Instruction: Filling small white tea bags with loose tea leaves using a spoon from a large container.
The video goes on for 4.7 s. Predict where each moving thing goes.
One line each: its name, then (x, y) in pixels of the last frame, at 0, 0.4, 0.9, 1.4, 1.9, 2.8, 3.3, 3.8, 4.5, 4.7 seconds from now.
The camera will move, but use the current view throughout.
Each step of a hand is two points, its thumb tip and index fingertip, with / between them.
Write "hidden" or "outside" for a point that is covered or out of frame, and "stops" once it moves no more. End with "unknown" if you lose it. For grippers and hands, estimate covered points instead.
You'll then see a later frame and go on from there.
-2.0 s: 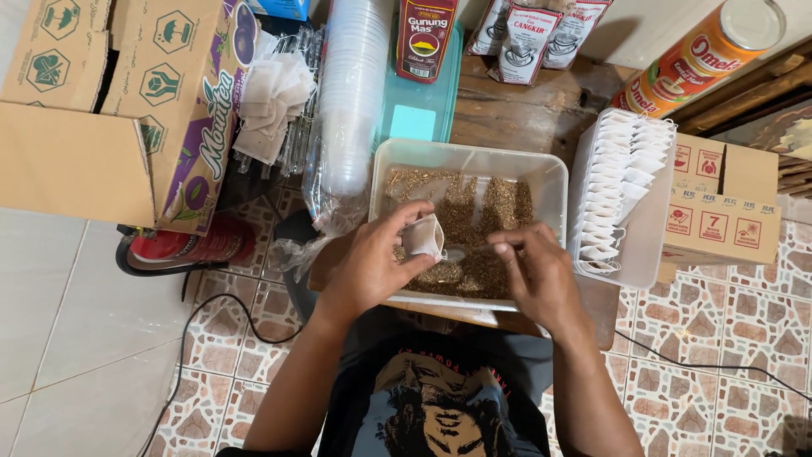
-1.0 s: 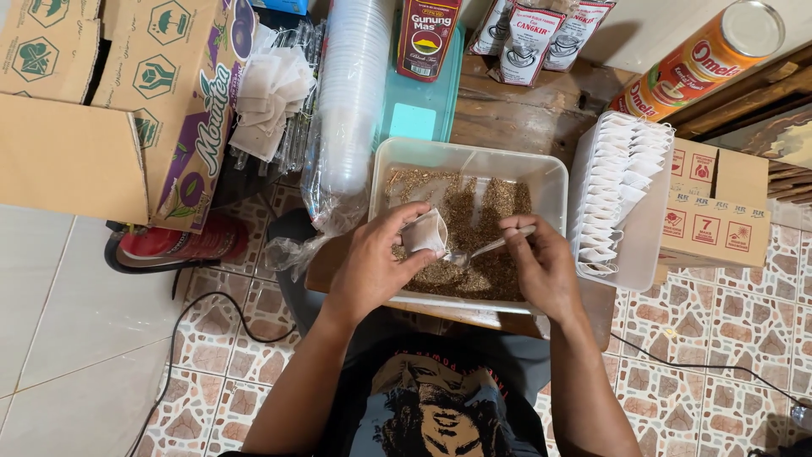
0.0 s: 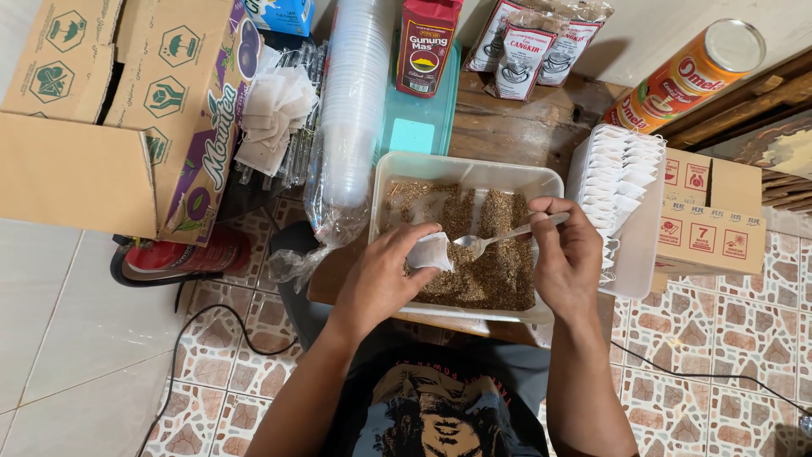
small white tea bag: (430, 251) (432, 252) (433, 244) (426, 246) (446, 261) (452, 261) (444, 255) (419, 238) (427, 250) (427, 247)
metal spoon: (504, 235) (497, 235) (483, 236) (471, 236) (486, 249) (518, 252) (533, 247) (512, 258) (475, 254) (477, 257)
left hand: (432, 276)/(437, 227) (433, 276)/(438, 225) (429, 268)/(429, 212) (425, 271)/(427, 222) (458, 286)/(454, 242) (466, 284)/(462, 225) (466, 288)/(449, 229) (422, 256)/(429, 207) (439, 273)/(433, 230) (436, 266)/(437, 221)
right hand: (541, 214)/(534, 202) (527, 220)/(518, 206) (505, 235)/(495, 224) (497, 230)/(483, 224) (509, 245)/(498, 238) (549, 251)/(540, 244) (584, 247)/(572, 242) (540, 256)/(531, 246) (485, 246)/(476, 242) (488, 246)/(478, 242)

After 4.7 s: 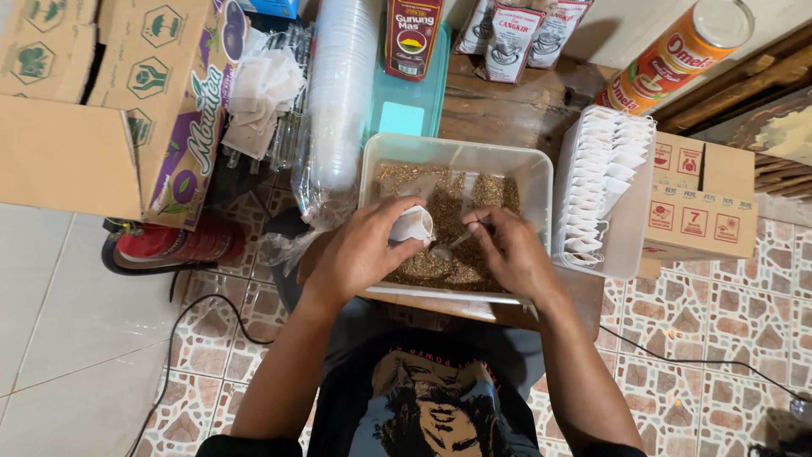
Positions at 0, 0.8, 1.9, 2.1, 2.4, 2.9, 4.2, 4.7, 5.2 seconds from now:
small white tea bag: (411, 226) (425, 237) (465, 245) (464, 245) (465, 248) (459, 245) (407, 215) (411, 221) (410, 221)
metal spoon: (462, 237) (525, 223) (519, 233) (516, 227) (518, 232) (511, 233) (479, 228) (459, 238) (460, 241)
left hand: (420, 245)/(421, 200) (429, 261)/(432, 216) (459, 259)/(459, 211) (462, 271)/(459, 219) (463, 268)/(463, 209) (451, 262)/(456, 212) (426, 237)/(412, 186) (429, 243)/(417, 193) (430, 245)/(416, 194)
right hand: (473, 226)/(463, 222) (561, 205)/(557, 188) (536, 225)/(530, 207) (546, 218)/(540, 202) (538, 225)/(535, 209) (532, 228)/(522, 219) (502, 220)/(495, 210) (467, 229)/(459, 223) (470, 224)/(463, 219)

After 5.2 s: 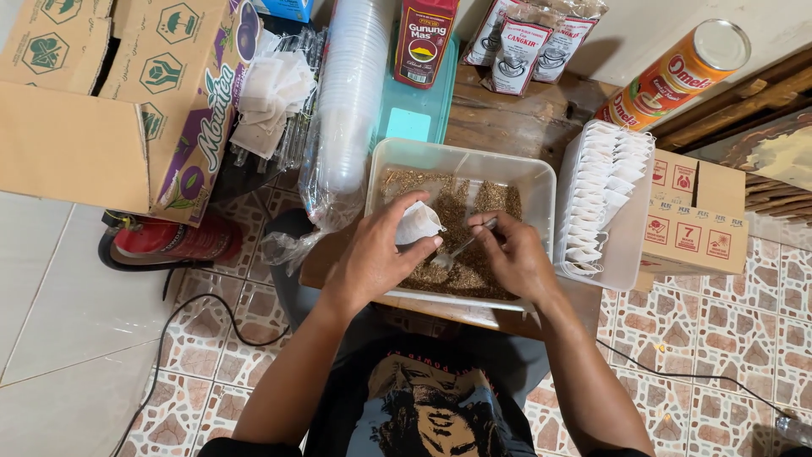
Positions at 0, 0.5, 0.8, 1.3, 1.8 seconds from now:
small white tea bag: (417, 223) (415, 225) (426, 233) (457, 237) (467, 247)
metal spoon: (464, 245) (497, 232) (530, 219) (506, 216) (519, 231)
left hand: (437, 247)/(424, 197) (432, 248)/(422, 197) (440, 256)/(434, 206) (467, 273)/(462, 212) (462, 265)/(465, 226)
right hand: (475, 229)/(468, 224) (521, 215)/(509, 204) (564, 200)/(559, 188) (534, 203)/(525, 191) (542, 227)/(534, 221)

